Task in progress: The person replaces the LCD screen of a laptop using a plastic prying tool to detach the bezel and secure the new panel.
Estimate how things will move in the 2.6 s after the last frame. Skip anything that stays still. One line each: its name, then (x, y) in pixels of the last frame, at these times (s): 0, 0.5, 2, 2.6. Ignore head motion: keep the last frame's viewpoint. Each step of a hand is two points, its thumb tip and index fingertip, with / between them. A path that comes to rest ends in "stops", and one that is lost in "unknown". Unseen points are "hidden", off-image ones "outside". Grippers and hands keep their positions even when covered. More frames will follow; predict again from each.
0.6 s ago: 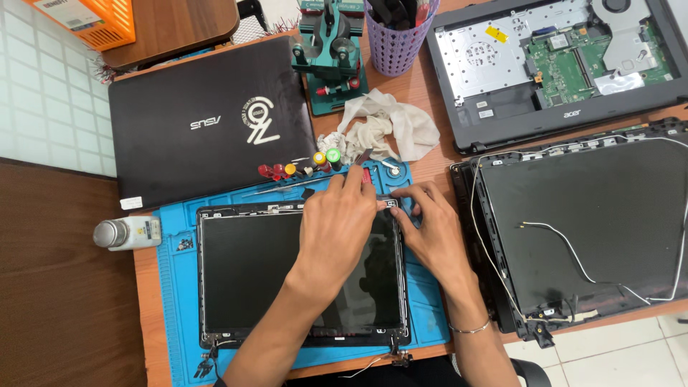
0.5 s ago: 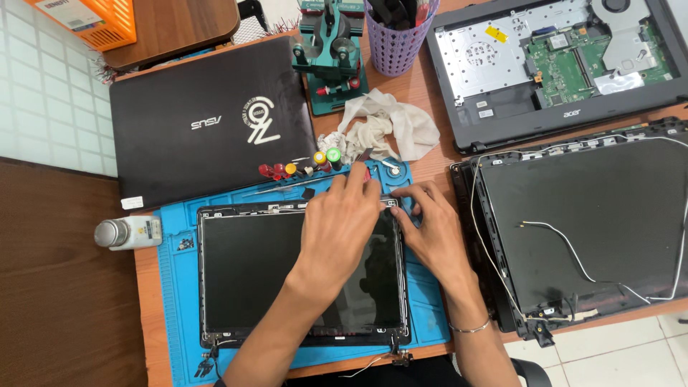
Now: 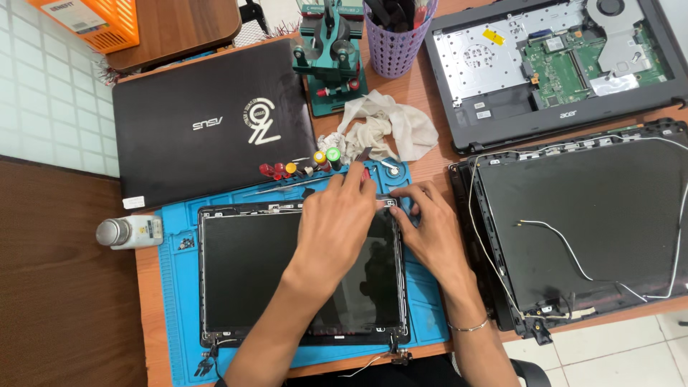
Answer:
laptop LCD screen assembly: (304, 273) (304, 273) (285, 281) (277, 288)
small neon-green screwdriver: hidden hidden (178, 276) (148, 276)
left hand: (376, 205)/(362, 193) (365, 208)/(343, 205) (163, 291)/(164, 279) (143, 310)/(135, 272)
right hand: (391, 210)/(396, 192) (390, 214)/(395, 194) (248, 276)/(247, 250) (207, 264)/(191, 241)

